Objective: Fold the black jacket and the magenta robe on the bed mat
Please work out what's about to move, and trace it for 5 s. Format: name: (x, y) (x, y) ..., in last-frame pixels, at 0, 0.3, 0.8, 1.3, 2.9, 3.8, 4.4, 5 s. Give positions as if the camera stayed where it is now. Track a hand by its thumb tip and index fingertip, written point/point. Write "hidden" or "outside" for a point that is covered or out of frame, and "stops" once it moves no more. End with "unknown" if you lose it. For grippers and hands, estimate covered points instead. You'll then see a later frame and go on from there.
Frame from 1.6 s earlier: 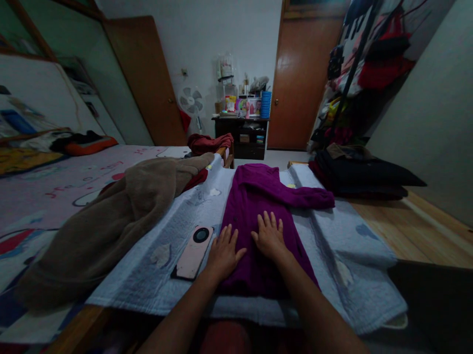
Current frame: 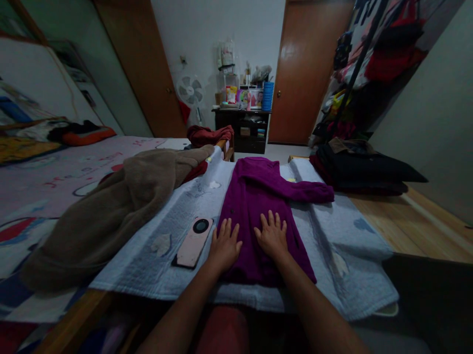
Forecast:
left hand: (238, 241)/(238, 225) (248, 249)/(251, 234) (249, 251)/(252, 235) (246, 266)/(253, 252) (242, 178)/(244, 176) (247, 170)/(246, 167) (255, 175)/(251, 171) (241, 164)/(240, 164)
right hand: (256, 229)/(262, 215) (258, 228)/(263, 216) (269, 247)/(265, 241) (269, 245)/(265, 240) (271, 174)/(273, 170) (278, 172)/(278, 171) (273, 170)/(277, 163) (260, 179)/(263, 175)

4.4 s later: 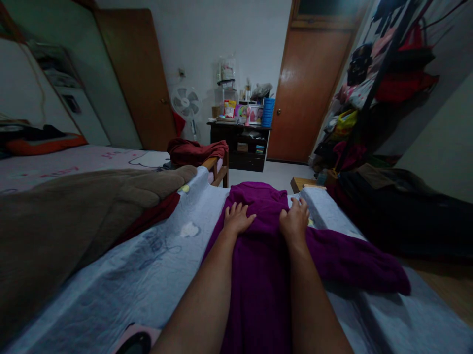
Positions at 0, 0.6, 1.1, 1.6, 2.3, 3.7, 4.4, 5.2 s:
left hand: (254, 214)/(248, 206) (234, 195)/(234, 194) (241, 186)/(238, 190) unknown
right hand: (284, 212)/(288, 200) (262, 224)/(266, 214) (262, 224)/(265, 214) (261, 225)/(265, 214) (270, 220)/(269, 211) (288, 209)/(285, 209) (277, 209)/(274, 208) (279, 227)/(277, 226)

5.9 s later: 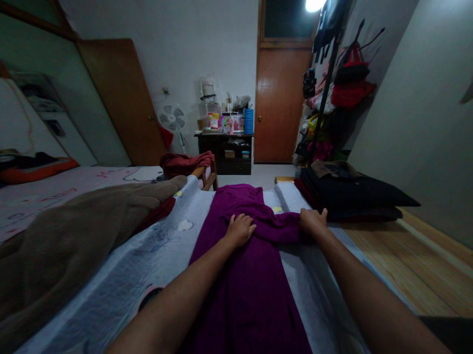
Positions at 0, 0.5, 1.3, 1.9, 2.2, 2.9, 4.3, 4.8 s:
magenta robe: (241, 246) (244, 246) (244, 257) (243, 249) (239, 245) (239, 240) stops
left hand: (255, 225)/(255, 223) (272, 223)/(265, 212) (237, 232)/(237, 218) (225, 223)/(221, 218) (222, 222)/(222, 218) (226, 220)/(229, 213) (231, 218)/(236, 211) (231, 215)/(237, 211)
right hand: (303, 220)/(302, 218) (309, 221)/(309, 224) (312, 222)/(309, 224) (250, 226)/(249, 226) (245, 223)/(245, 218) (253, 219)/(247, 214) (247, 215)/(244, 215) (250, 217)/(246, 213)

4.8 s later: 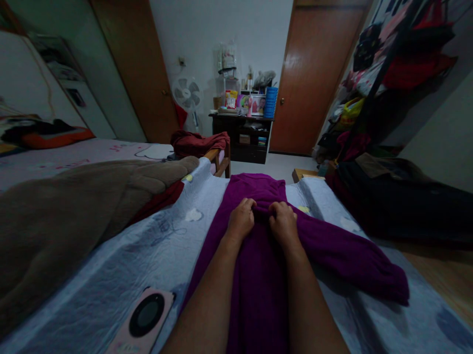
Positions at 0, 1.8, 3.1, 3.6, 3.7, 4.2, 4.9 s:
left hand: (250, 212)/(257, 207) (258, 218)/(259, 217) (256, 223)/(253, 204) (256, 222)/(254, 206) (256, 222)/(254, 205) (248, 206)/(249, 206) (266, 223)/(270, 218)
right hand: (274, 218)/(269, 212) (281, 197)/(280, 198) (288, 199)/(289, 199) unknown

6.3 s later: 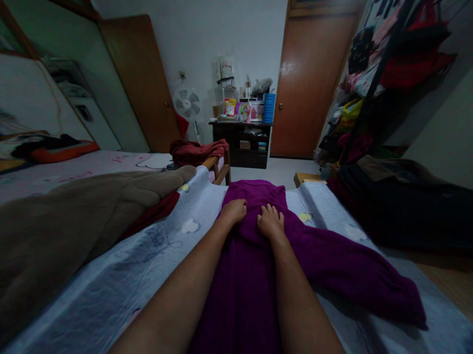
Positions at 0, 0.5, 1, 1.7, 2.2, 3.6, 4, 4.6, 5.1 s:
left hand: (245, 208)/(249, 208) (255, 205)/(254, 196) (257, 204)/(253, 195) (249, 204)/(242, 194) (254, 200)/(249, 191) (247, 199)/(239, 189) (243, 208)/(241, 200) (248, 223)/(246, 212) (248, 223)/(247, 213)

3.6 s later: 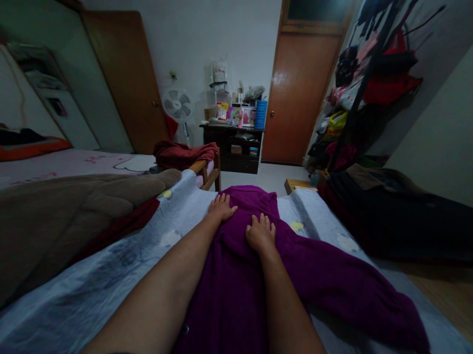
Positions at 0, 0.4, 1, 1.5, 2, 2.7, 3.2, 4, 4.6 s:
magenta robe: (245, 265) (246, 269) (245, 268) (243, 272) (240, 281) (244, 287) (249, 287) (251, 296) (253, 299)
left hand: (237, 206)/(229, 196) (232, 217)/(230, 207) (237, 234)/(235, 221) (237, 234)/(236, 222) (267, 266)/(263, 242) (287, 241)/(290, 232) (299, 248)/(288, 229) (298, 277)/(291, 257) (310, 297)/(296, 261)
right hand: (249, 226)/(254, 216) (249, 226)/(253, 216) (257, 218)/(257, 209) (253, 224)/(256, 215) (293, 244)/(293, 241) (345, 256)/(348, 264) (366, 268)/(369, 272) (406, 291)/(400, 282) (419, 311)/(411, 286)

